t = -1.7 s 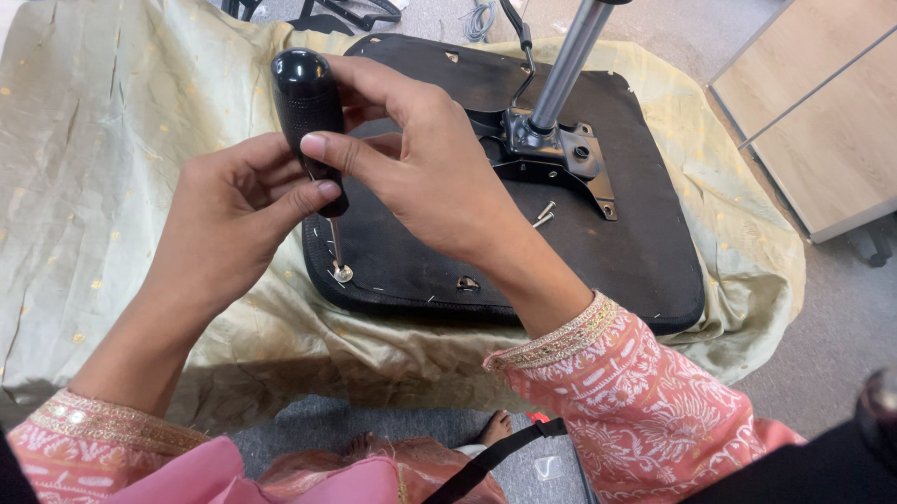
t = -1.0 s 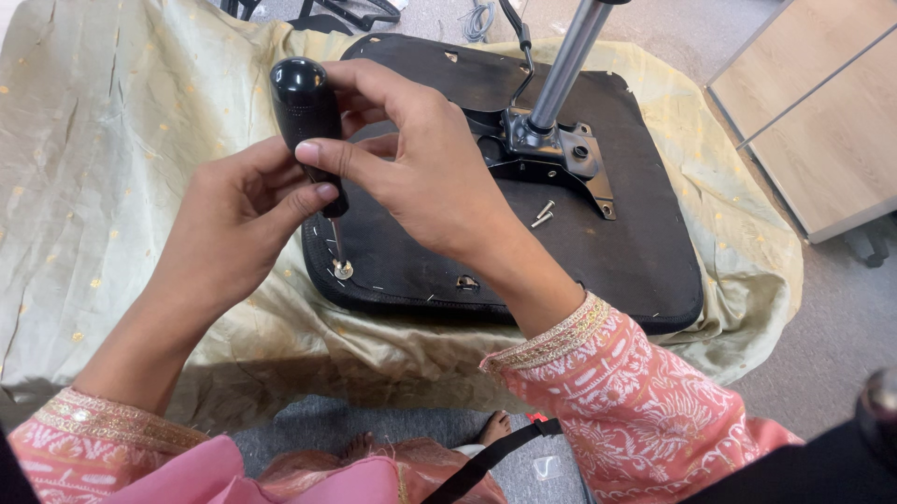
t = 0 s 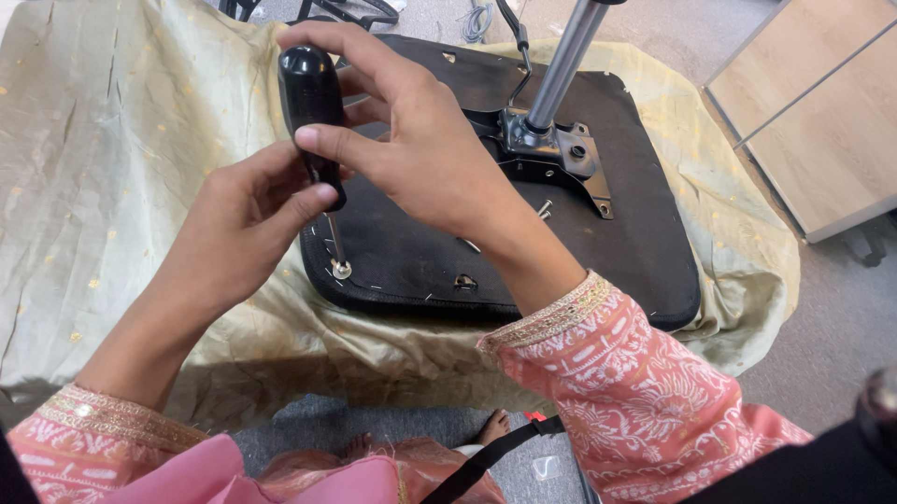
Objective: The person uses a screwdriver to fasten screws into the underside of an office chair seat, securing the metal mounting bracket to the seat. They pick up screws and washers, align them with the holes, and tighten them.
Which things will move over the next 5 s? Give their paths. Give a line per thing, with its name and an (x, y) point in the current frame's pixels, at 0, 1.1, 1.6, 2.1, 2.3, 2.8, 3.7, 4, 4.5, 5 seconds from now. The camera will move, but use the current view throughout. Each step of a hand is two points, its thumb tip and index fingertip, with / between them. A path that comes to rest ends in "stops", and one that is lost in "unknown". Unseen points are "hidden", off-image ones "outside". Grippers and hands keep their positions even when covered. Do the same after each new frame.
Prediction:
black-handled screwdriver: (317, 137) (305, 144) (318, 146) (317, 149) (316, 145) (312, 147) (326, 151) (325, 153) (322, 154) (333, 150)
left hand: (324, 188)/(339, 160) (325, 192)/(313, 157) (328, 200)/(329, 173) (319, 190)/(320, 159) (322, 195)/(327, 156) (316, 189)/(317, 148) (330, 202)/(332, 167) (325, 194)/(324, 151) (334, 201)/(337, 164) (326, 192)/(336, 162)
right hand: (304, 142)/(297, 45) (265, 147)/(283, 53) (298, 140)/(307, 58) (306, 158)/(274, 42) (308, 149)/(298, 61) (315, 138)/(281, 33) (305, 146)/(325, 68) (301, 156)/(303, 57) (297, 155)/(329, 74) (313, 138)/(320, 68)

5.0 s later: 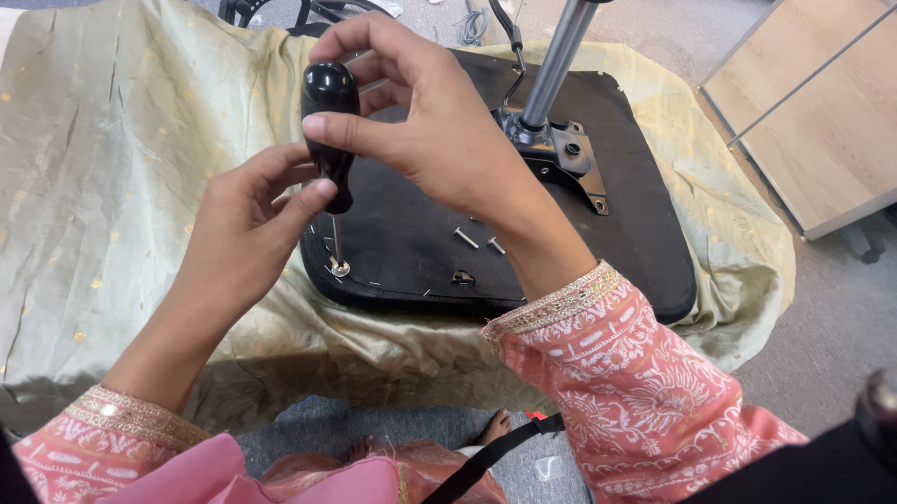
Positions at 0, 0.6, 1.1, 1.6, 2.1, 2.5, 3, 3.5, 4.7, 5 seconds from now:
left hand: (326, 186)/(335, 157) (320, 182)/(329, 145) (324, 188)/(323, 155) (332, 200)/(335, 166) (324, 185)/(334, 163) (323, 187)/(322, 142) (326, 196)/(329, 163) (328, 197)/(333, 169) (318, 181)/(328, 157) (329, 195)/(333, 163)
right hand: (312, 131)/(319, 63) (330, 139)/(300, 58) (307, 145)/(305, 64) (297, 161)/(315, 93) (313, 143)/(304, 67) (305, 136)/(301, 50) (295, 161)/(303, 78) (309, 151)/(308, 74) (316, 147)/(298, 67) (296, 158)/(304, 87)

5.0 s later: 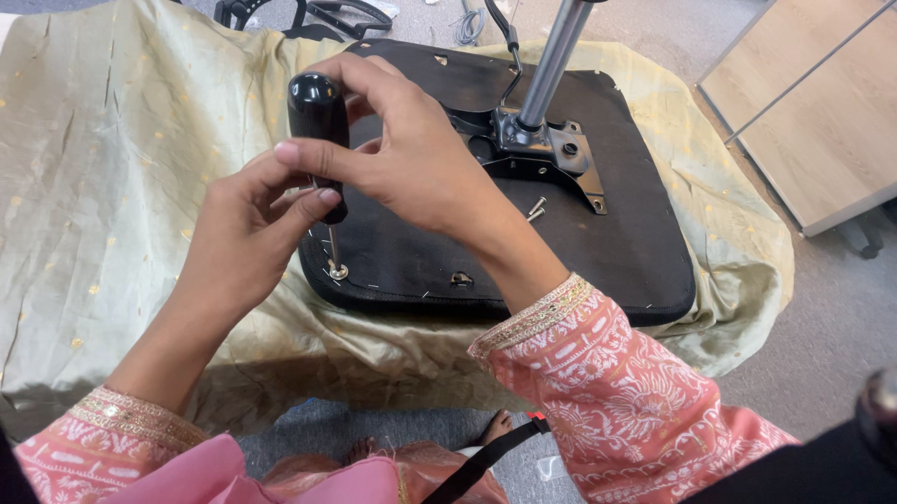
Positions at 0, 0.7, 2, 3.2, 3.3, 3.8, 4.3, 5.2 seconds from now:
right hand: (292, 159)/(299, 87) (283, 156)/(274, 64) (290, 152)/(294, 64) (280, 161)/(309, 112) (277, 160)/(298, 96) (291, 150)/(307, 88) (301, 137)/(288, 71) (281, 161)/(286, 105)

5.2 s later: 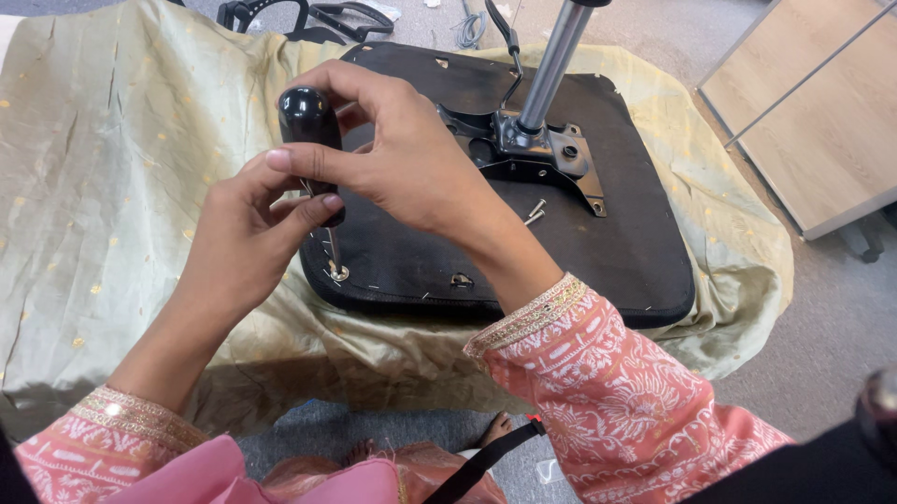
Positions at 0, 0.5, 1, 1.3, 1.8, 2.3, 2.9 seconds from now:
right hand: (284, 161)/(288, 105) (297, 145)/(289, 88) (286, 161)/(269, 74) (306, 158)/(265, 89) (283, 153)/(313, 78) (284, 164)/(295, 92) (288, 170)/(230, 89)

